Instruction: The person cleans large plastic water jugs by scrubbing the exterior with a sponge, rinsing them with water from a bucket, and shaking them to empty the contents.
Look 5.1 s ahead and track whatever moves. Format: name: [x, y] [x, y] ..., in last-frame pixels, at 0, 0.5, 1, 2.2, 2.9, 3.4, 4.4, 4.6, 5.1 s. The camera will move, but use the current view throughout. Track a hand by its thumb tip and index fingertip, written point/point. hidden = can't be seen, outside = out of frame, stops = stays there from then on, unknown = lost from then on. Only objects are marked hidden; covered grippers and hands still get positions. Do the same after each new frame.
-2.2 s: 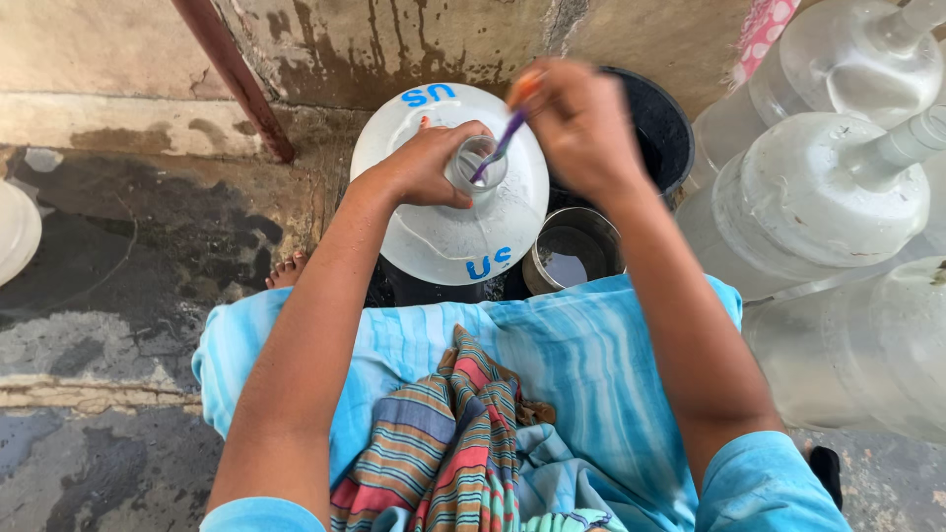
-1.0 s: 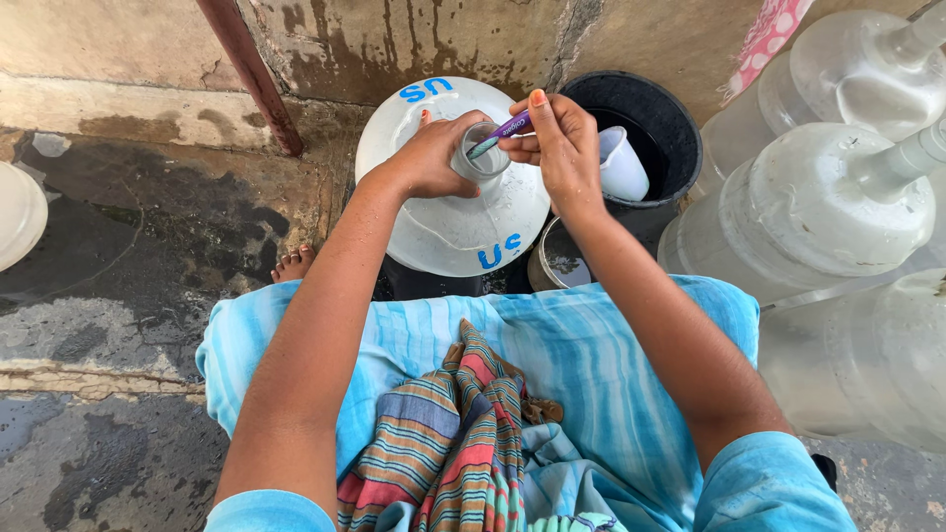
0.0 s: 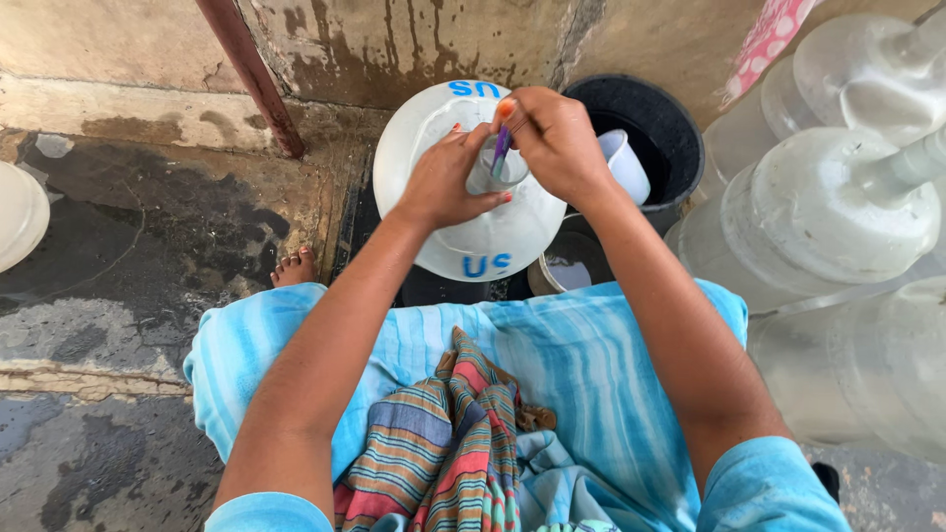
purple and teal toothbrush: [503, 142] [493, 168] hidden [494, 145] [511, 139] [501, 139] [496, 148] [524, 127] [532, 140]
left hand: [505, 199]/[493, 123] [459, 225]/[493, 168] [474, 218]/[502, 167] [463, 217]/[477, 135] [473, 222]/[498, 147] [469, 213]/[489, 140] [492, 201]/[491, 131] [480, 199]/[484, 134] [479, 204]/[492, 137]
right hand: [504, 107]/[504, 125] [483, 133]/[487, 153] [490, 162]/[489, 158] [493, 94]/[491, 127] [518, 73]/[514, 103] [509, 82]/[502, 92] [483, 108]/[491, 128] [551, 72]/[537, 101] [570, 114]/[553, 110]

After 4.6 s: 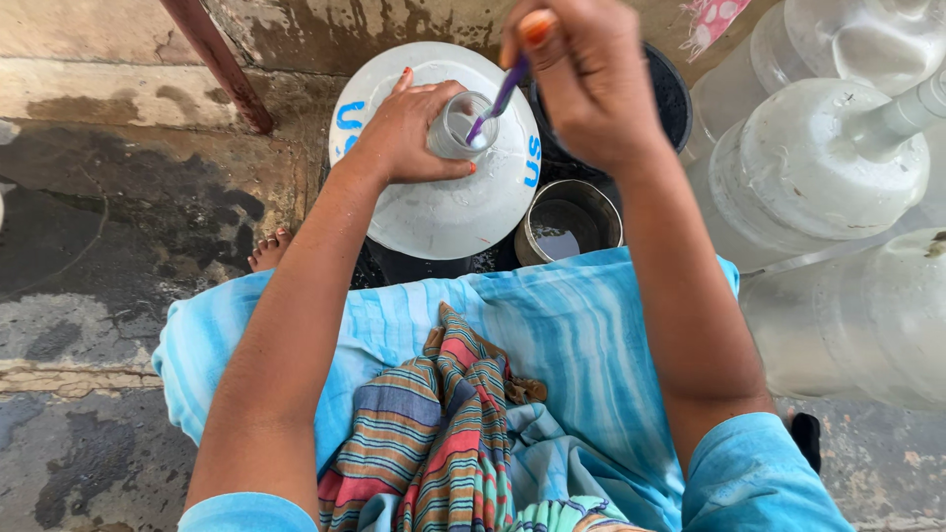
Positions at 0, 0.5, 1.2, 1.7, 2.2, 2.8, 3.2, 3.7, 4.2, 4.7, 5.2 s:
large clear water jug with blue US lettering: [435, 155] [438, 157] [412, 132] [397, 100] [390, 122] [381, 140] [392, 154] [389, 147] [384, 149] [398, 162] [376, 145]
purple and teal toothbrush: [506, 92] [515, 105] [565, 244] stops
yellow sponge: hidden hidden hidden hidden [534, 126] [513, 51] [451, 70] [456, 90] [438, 129] [388, 39] [430, 132]
left hand: [463, 173]/[465, 103] [463, 178]/[473, 106] [422, 165]/[425, 81] [408, 164]/[411, 77] [395, 168]/[398, 90] [420, 132]/[410, 64] [451, 120]/[425, 107] [437, 100]/[426, 89] [397, 87]/[371, 43] [403, 110]/[385, 96] [349, 69]/[329, 57]
right hand: [532, 29]/[518, 62] [554, 76]/[536, 71] [528, 206]/[528, 200] [482, 214]/[490, 212] [538, 134]/[547, 118] [515, 85]/[525, 29] [466, 86]/[456, 49] [464, 133]/[458, 59] [444, 177]/[437, 162] [417, 18]/[395, 47] [434, 184]/[420, 148]

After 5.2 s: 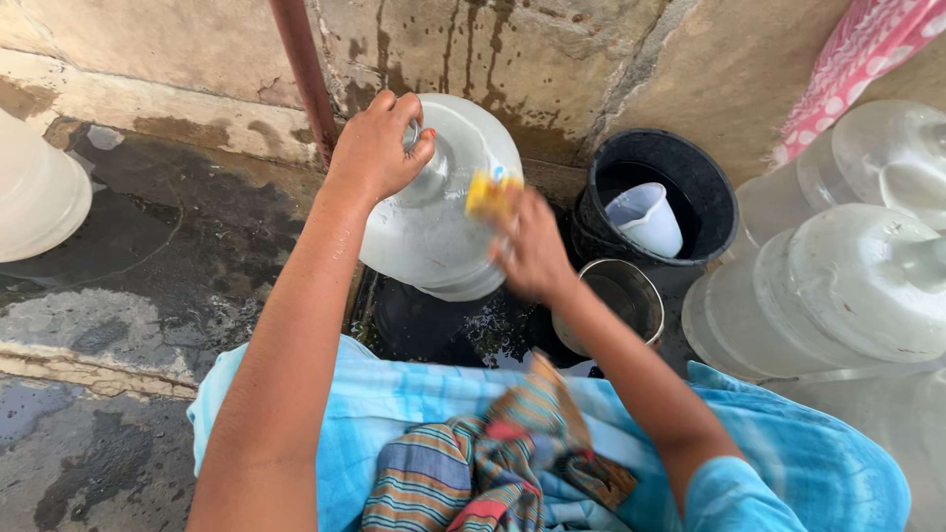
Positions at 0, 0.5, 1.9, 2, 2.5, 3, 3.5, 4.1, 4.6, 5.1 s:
large clear water jug with blue US lettering: [438, 199] [429, 191] [436, 222] [435, 214] [423, 212] [423, 214] [422, 205] [423, 213] [414, 209] [413, 205]
yellow sponge: [489, 195] [465, 238] [510, 199] [507, 199] [454, 141] [474, 168] [488, 215] [473, 180] [501, 205] [530, 244]
left hand: [427, 132]/[411, 119] [424, 125]/[408, 111] [367, 165]/[357, 160] [361, 167]/[351, 164] [347, 163]/[327, 154] [354, 176]/[339, 165] [351, 158]/[335, 149] [339, 170]/[314, 146] [311, 164]/[281, 150] [309, 164]/[280, 149]
right hand: [486, 243]/[477, 207] [438, 300]/[439, 249] [504, 224]/[504, 196] [509, 229]/[504, 197] [481, 189]/[453, 155] [516, 157]/[468, 156] [472, 270]/[483, 222] [511, 228]/[481, 194] [510, 220]/[493, 213] [557, 239]/[528, 239]

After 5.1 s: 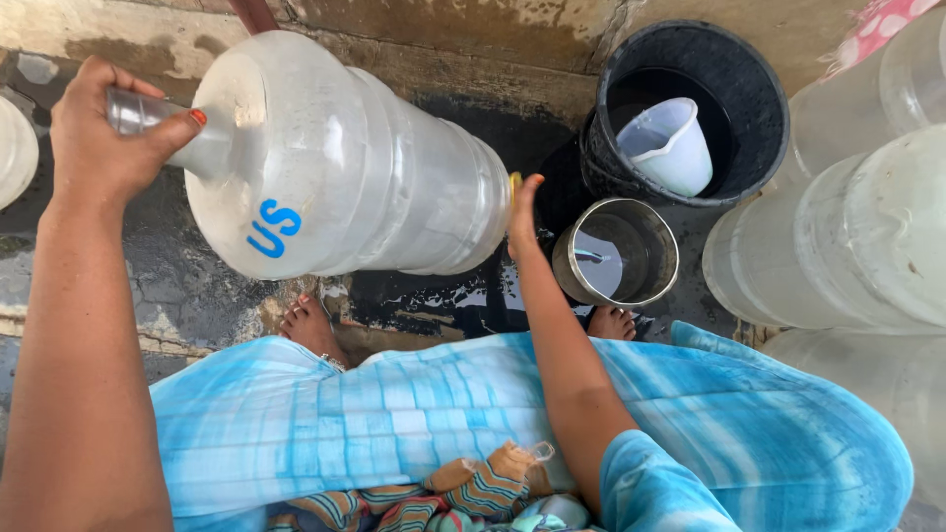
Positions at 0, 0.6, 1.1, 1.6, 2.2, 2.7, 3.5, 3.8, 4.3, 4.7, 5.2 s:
large clear water jug with blue US lettering: [343, 166] [348, 167] [340, 172] [308, 184] [301, 188] [306, 188] [336, 159] [343, 161] [353, 165] [358, 177] [356, 173]
yellow sponge: [514, 188] [435, 134] [507, 184] [386, 188] [323, 191] [275, 231] [468, 152] [443, 155] [499, 171] [526, 179] [463, 150]
left hand: [190, 130]/[145, 116] [186, 122]/[143, 115] [200, 116]/[156, 103] [200, 131]/[124, 73] [237, 150]/[182, 122] [236, 144]/[182, 122] [212, 152]/[170, 126] [210, 155]/[170, 136] [208, 162]/[171, 144] [208, 141]/[171, 135] [204, 132]/[163, 129]
right hand: [542, 184]/[515, 179] [438, 188]/[439, 141] [516, 189]/[508, 174] [393, 234]/[425, 155] [295, 266]/[290, 196] [267, 331]/[251, 247] [450, 187]/[468, 143] [443, 209]/[454, 151] [549, 183]/[503, 189] [554, 179]/[529, 175] [458, 179]/[472, 143]

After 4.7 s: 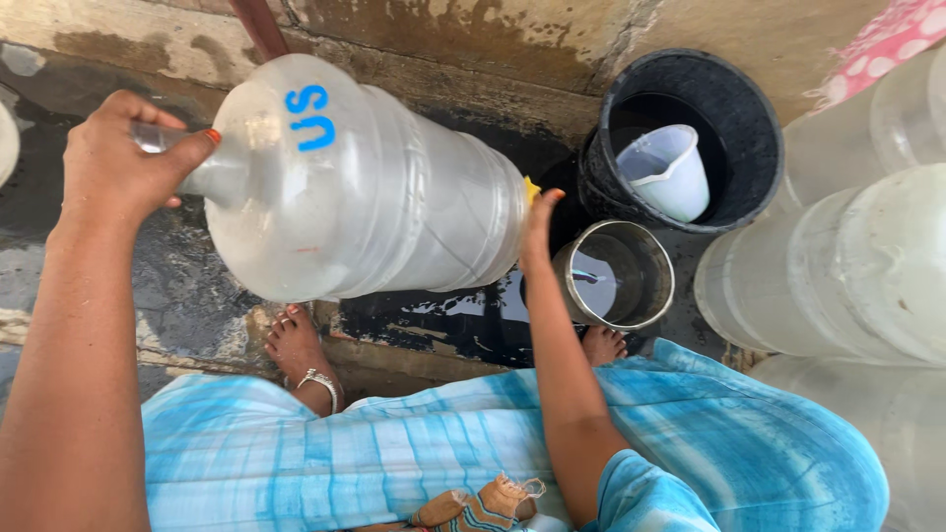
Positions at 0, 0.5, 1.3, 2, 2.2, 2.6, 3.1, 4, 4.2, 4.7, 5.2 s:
large clear water jug with blue US lettering: [362, 185] [359, 181] [361, 182] [361, 189] [363, 169] [374, 172] [372, 185] [370, 183] [364, 179] [348, 185] [347, 165]
yellow sponge: [529, 192] [470, 162] [421, 107] [424, 117] [404, 192] [429, 127] [414, 166] [494, 200] [508, 192] [511, 188] [485, 235]
left hand: [207, 142]/[168, 133] [204, 131]/[159, 126] [226, 140]/[179, 118] [244, 130]/[204, 116] [234, 102]/[186, 92] [299, 120]/[246, 90] [303, 118]/[245, 85] [267, 134]/[223, 97] [247, 142]/[212, 105] [197, 144]/[155, 134] [181, 123]/[146, 121]
right hand: [559, 195]/[532, 188] [463, 192]/[478, 155] [459, 113]/[422, 94] [453, 125]/[427, 97] [385, 249]/[409, 181] [432, 170]/[424, 112] [376, 223]/[390, 166] [478, 226]/[499, 184] [491, 203]/[506, 175] [503, 195]/[512, 176] [449, 266]/[489, 228]

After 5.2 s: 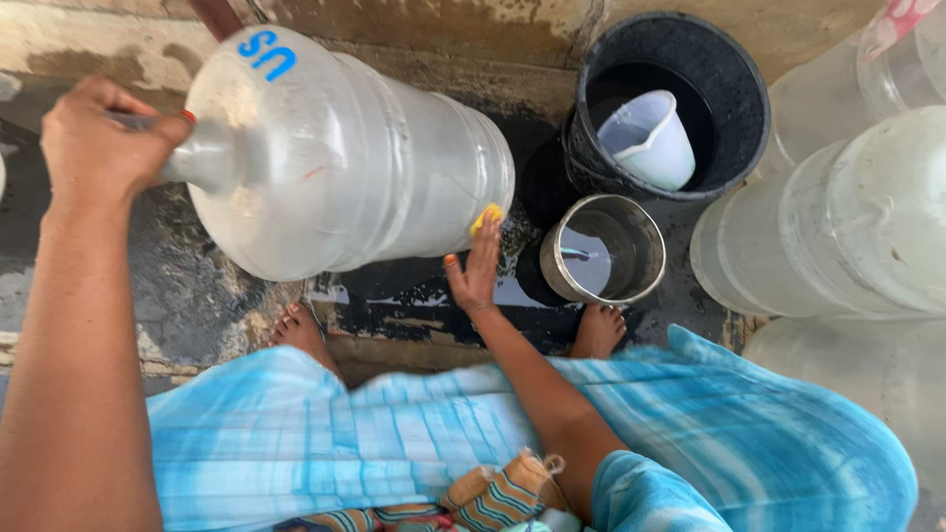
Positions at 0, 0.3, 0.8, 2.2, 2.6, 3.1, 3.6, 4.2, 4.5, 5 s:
yellow sponge: [486, 220] [523, 180] [514, 176] [496, 183] [455, 168] [385, 218] [389, 168] [374, 128] [351, 158] [283, 233]
left hand: [177, 125]/[142, 125] [191, 131]/[158, 132] [202, 121]/[161, 105] [195, 114]/[164, 108] [215, 119]/[164, 107] [206, 106]/[153, 98] [228, 100]/[195, 92] [247, 114]/[209, 104] [255, 123]/[215, 109] [231, 125]/[194, 114]
right hand: [453, 254]/[489, 214] [542, 179]/[523, 178] [537, 182]/[516, 163] [479, 195]/[503, 164] [450, 208]/[462, 153] [352, 292]/[383, 219] [389, 239]/[410, 161] [365, 174]/[376, 98] [331, 256]/[324, 173] [279, 359]/[255, 249]

